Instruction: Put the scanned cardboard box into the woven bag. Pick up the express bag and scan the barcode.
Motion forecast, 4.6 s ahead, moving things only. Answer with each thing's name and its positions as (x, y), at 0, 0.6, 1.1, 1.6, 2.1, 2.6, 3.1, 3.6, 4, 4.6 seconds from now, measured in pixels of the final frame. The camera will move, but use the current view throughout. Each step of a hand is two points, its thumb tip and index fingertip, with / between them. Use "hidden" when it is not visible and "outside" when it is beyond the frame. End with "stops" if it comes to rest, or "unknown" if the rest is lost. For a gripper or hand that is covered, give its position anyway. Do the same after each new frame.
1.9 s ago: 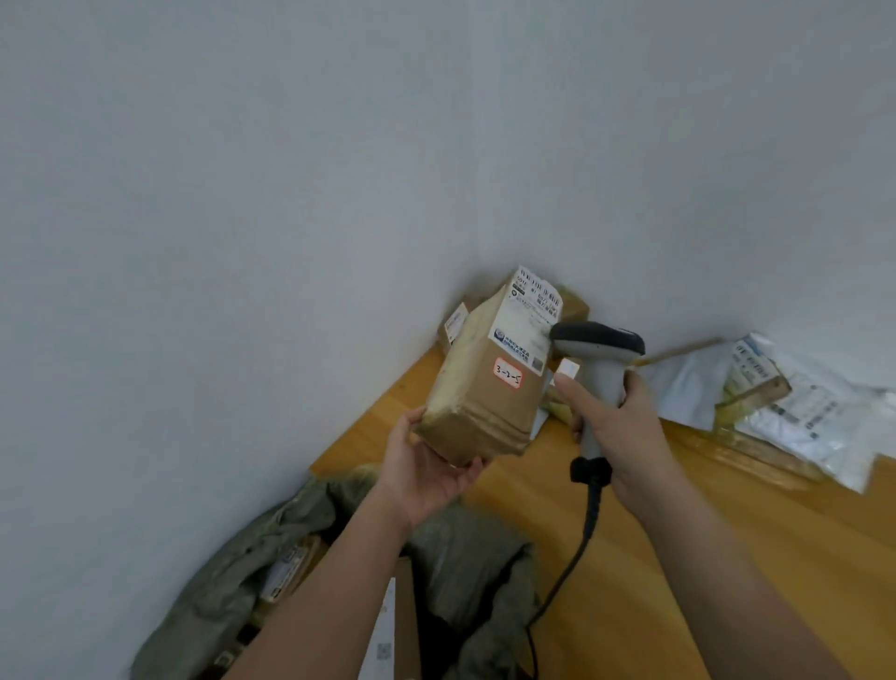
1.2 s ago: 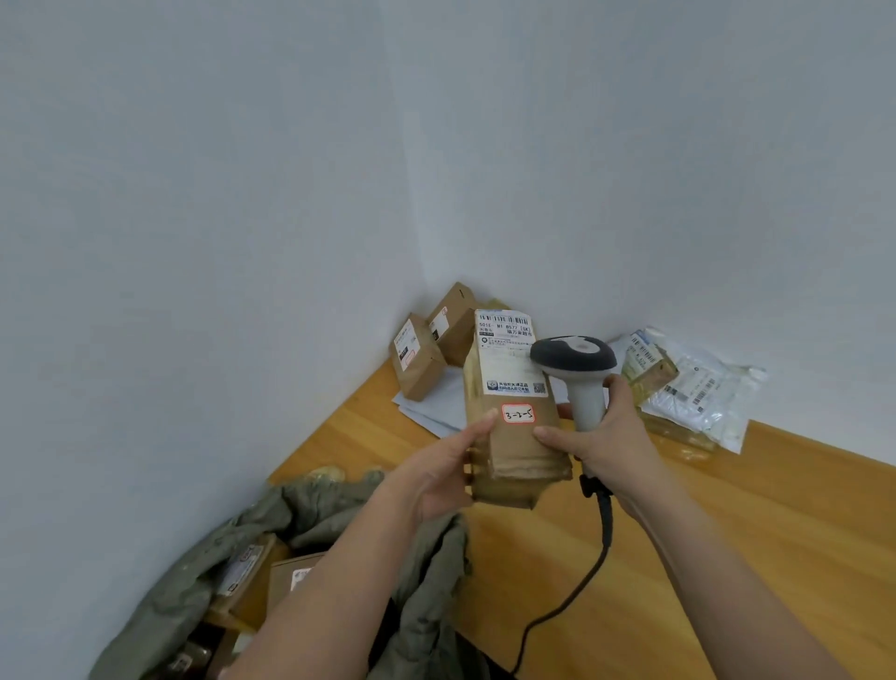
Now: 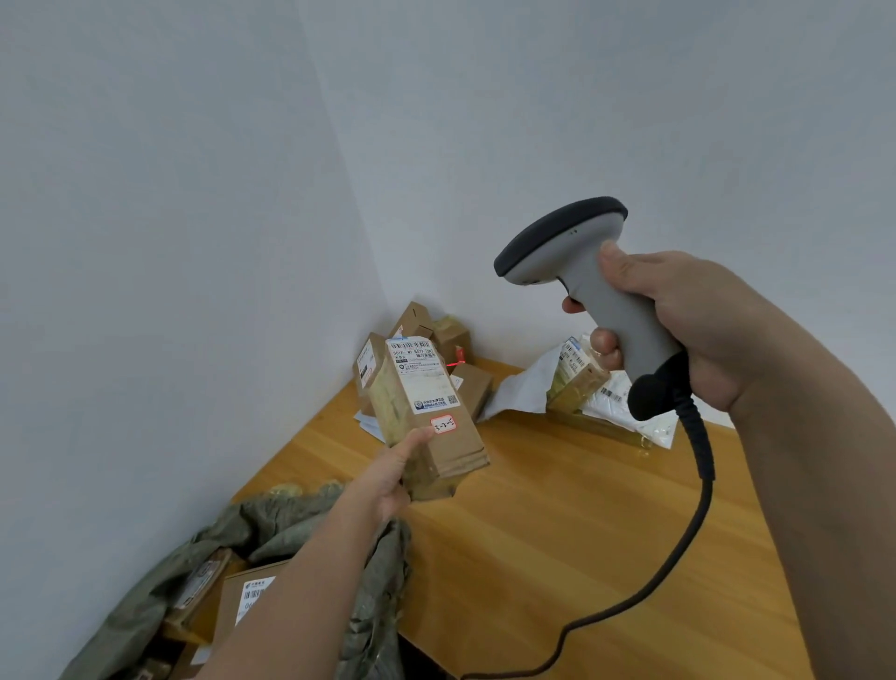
gray corded barcode scanner: (595, 280) (562, 318) (388, 422) (277, 475) (187, 566) (183, 571) (260, 491) (449, 399) (485, 374) (491, 388)
long taped cardboard box: (427, 415) (424, 417) (326, 454) (203, 538) outside (98, 677) hidden hidden hidden hidden
green woven bag: (238, 589) (238, 589) (238, 589) outside outside outside outside (181, 621) (270, 530) (270, 530)
larger gray express bag labeled 010: (368, 421) (368, 421) (368, 421) (368, 421) (368, 421) (368, 421) (368, 421) (368, 421) (368, 421) (406, 418)
left hand: (441, 432)/(435, 435) (440, 427)/(435, 435) (345, 437)/(360, 460) outside outside outside (131, 630)/(119, 622) (291, 523)/(277, 529) (412, 457)/(408, 437) (413, 475)/(418, 470)
right hand: (594, 242)/(567, 276) (523, 317)/(532, 329) (333, 479)/(389, 420) (217, 523)/(279, 488) (160, 624)/(196, 602) (124, 619)/(171, 615) (228, 511)/(251, 506) (424, 404)/(439, 404) (466, 378)/(474, 379) (474, 392)/(480, 396)

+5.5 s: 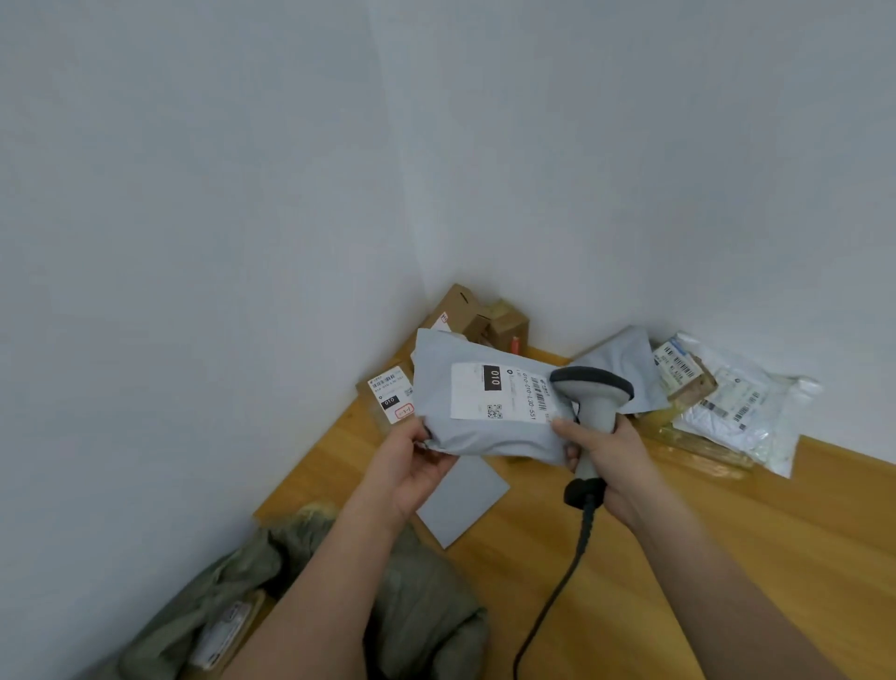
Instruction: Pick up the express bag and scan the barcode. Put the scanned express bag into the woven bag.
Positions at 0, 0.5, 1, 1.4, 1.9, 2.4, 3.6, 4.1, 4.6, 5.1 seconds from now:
gray corded barcode scanner: (595, 412) (589, 388) (604, 340) (610, 312) (613, 300) (436, 409) (585, 394) (590, 391) (579, 452) (620, 446)
larger gray express bag labeled 010: (490, 400) (516, 471) (453, 392) (434, 382) (427, 386) (315, 615) outside stops
small gray express bag labeled 010: (462, 498) (462, 498) (462, 498) (462, 498) (462, 498) (462, 498) (457, 463) (476, 434) (480, 478) (557, 559)
left hand: (438, 444)/(440, 413) (489, 464)/(481, 450) (443, 425)/(434, 404) (434, 413)/(419, 395) (426, 417)/(412, 399) (265, 599)/(254, 595) (452, 523)/(444, 477) (462, 479)/(466, 456) (450, 529)/(460, 476) (516, 553)/(508, 539)
right hand: (551, 418)/(573, 412) (566, 435)/(574, 379) (602, 320)/(579, 346) (609, 281)/(584, 312) (609, 261)/(581, 294) (415, 380)/(418, 415) (568, 373)/(567, 399) (564, 384)/(567, 392) (540, 484)/(555, 447) (607, 495)/(613, 443)

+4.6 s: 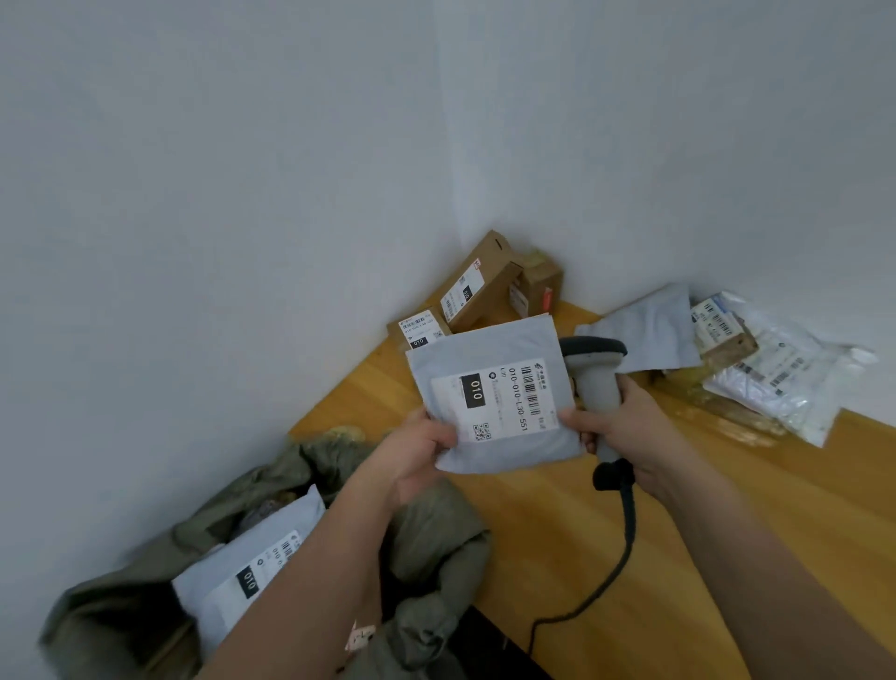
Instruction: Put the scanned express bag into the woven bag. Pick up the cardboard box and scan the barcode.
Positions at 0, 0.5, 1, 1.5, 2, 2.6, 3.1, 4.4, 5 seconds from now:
gray corded barcode scanner: (598, 388) (639, 379) (758, 331) (842, 318) outside outside (645, 410) (845, 309) (859, 328)
small gray express bag labeled 010: (496, 395) (555, 442) (545, 389) (500, 379) (485, 382) (473, 392) (353, 508) hidden hidden
gray express bag labeled 060: (650, 331) (650, 331) (650, 331) (650, 331) (650, 331) (650, 331) (650, 331) (650, 331) (644, 289)
left hand: (465, 448)/(478, 405) (523, 468)/(518, 459) (535, 434)/(537, 412) (517, 427)/(512, 406) (512, 434)/(503, 418) (498, 441)/(490, 428) (312, 527)/(308, 533) (619, 401)/(621, 393) (642, 331)/(627, 312)
right hand: (555, 414)/(575, 384) (620, 424)/(633, 377) (723, 317)/(718, 343) (858, 286)/(783, 336) outside outside (613, 397)/(602, 418) (812, 306)/(815, 310) (826, 325)/(832, 325)

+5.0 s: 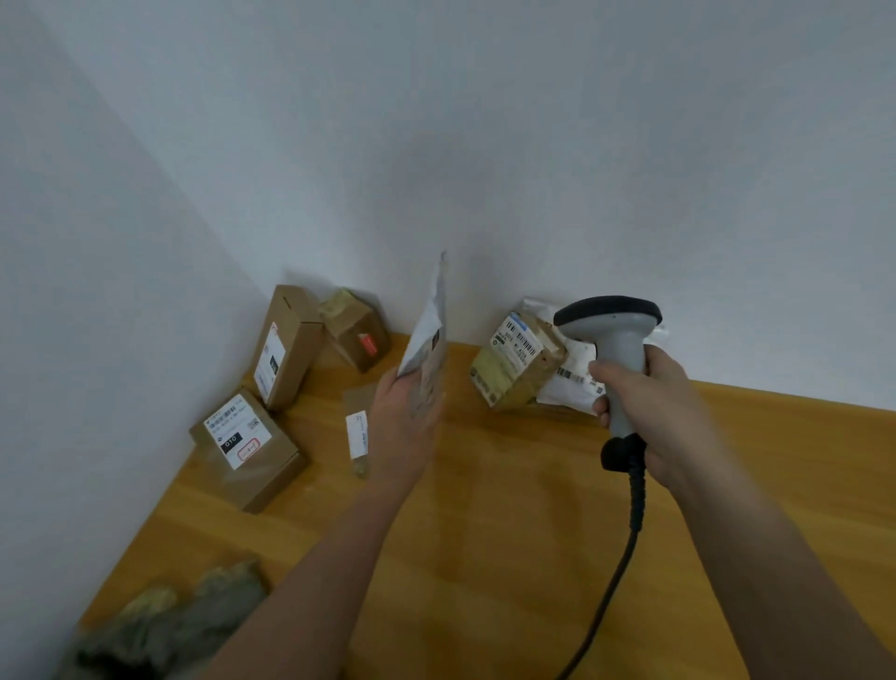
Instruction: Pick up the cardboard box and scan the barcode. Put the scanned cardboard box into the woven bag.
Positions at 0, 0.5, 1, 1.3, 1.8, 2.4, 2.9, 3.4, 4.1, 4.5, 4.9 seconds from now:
gray corded barcode scanner: (619, 355) (488, 512) (435, 589) outside (728, 618) outside hidden outside outside (749, 529) (855, 374)
gray express bag labeled 060: (427, 341) outside outside hidden outside (411, 542) (389, 516) (219, 663) outside outside outside
left hand: (439, 388)/(422, 367) (253, 512)/(200, 537) (195, 653)/(76, 630) outside/(293, 553) outside/(495, 677) (412, 604)/(407, 571) (399, 597)/(395, 568) outside outside (340, 583)/(305, 545) (551, 437)/(546, 414)
right hand: (590, 359)/(597, 354) (418, 515)/(465, 479) (364, 646)/(422, 552) outside outside/(698, 631) outside unknown

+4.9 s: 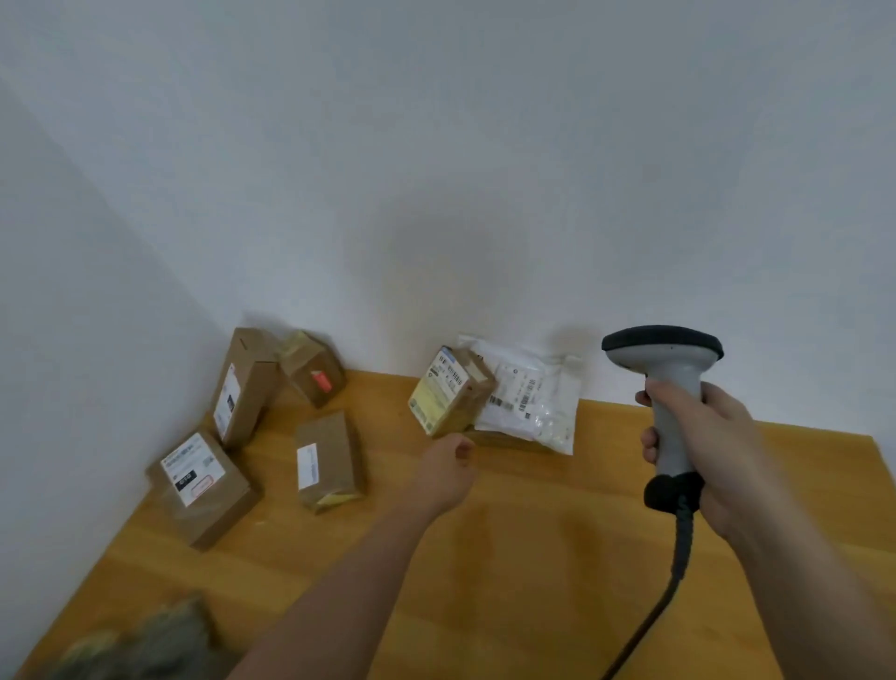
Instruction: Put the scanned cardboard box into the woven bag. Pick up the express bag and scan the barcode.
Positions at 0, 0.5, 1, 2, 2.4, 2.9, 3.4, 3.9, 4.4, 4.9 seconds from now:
gray corded barcode scanner: (672, 390) (663, 417) (668, 430) (566, 488) (555, 519) (555, 500) (424, 495) (266, 664) outside hidden
white express bag: (526, 394) (527, 382) (522, 398) (487, 495) (506, 541) (485, 524) (336, 573) (124, 673) outside outside
small taped box with yellow and blue label: (451, 391) (387, 391) (370, 424) stops
left hand: (470, 460)/(469, 439) (495, 425)/(475, 376) (498, 455)/(488, 418) (461, 537)/(428, 460) (473, 558)/(434, 529) (461, 560)/(459, 551) (340, 595)/(355, 564) outside/(170, 626) outside/(33, 666) outside/(37, 666)
right hand: (643, 378)/(640, 387) (643, 406)/(640, 415) (647, 422)/(645, 432) (543, 488)/(545, 491) (531, 517)/(534, 518) (534, 504)/(541, 499) (402, 511)/(415, 490) (225, 648)/(256, 632) unknown

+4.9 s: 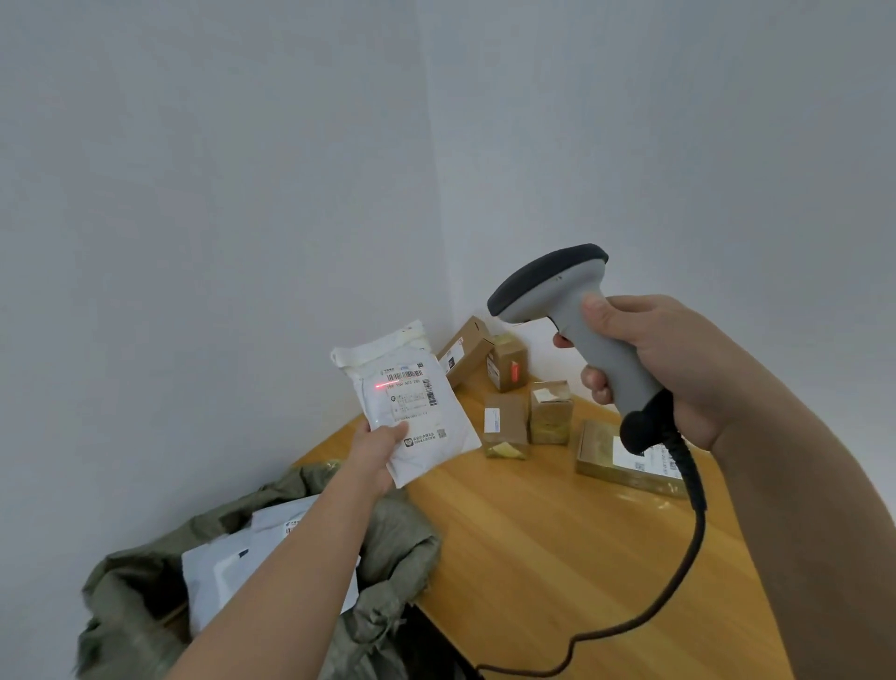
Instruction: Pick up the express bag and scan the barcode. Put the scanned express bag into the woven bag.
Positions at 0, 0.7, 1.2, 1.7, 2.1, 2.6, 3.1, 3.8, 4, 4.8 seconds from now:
gray corded barcode scanner: (582, 322) (719, 327) (688, 341) (710, 340) (659, 354) (476, 393) (412, 398) (630, 368) (638, 369) (633, 389)
white express bag: (407, 401) (471, 398) (464, 410) (467, 417) (461, 425) (359, 490) (299, 559) (312, 503) stops
small flat box with narrow white label: (505, 425) (505, 425) (505, 425) (505, 425) (505, 425) (505, 425) (505, 425) (505, 425) (505, 425) (496, 442)
left hand: (411, 432)/(399, 413) (483, 431)/(462, 406) (478, 442)/(455, 419) (482, 447)/(459, 431) (474, 456)/(451, 439) (329, 498)/(323, 489) (285, 512)/(262, 498) (481, 441)/(481, 414) (505, 436)/(508, 413) (516, 455)/(499, 452)
right hand: (574, 294)/(556, 322) (716, 297)/(686, 319) (685, 311)/(659, 338) (710, 311)/(681, 337) (656, 324)/(632, 353) (454, 371)/(459, 396) (391, 387)/(398, 401) (606, 369)/(612, 375) (619, 369)/(622, 374) (616, 387)/(617, 393)

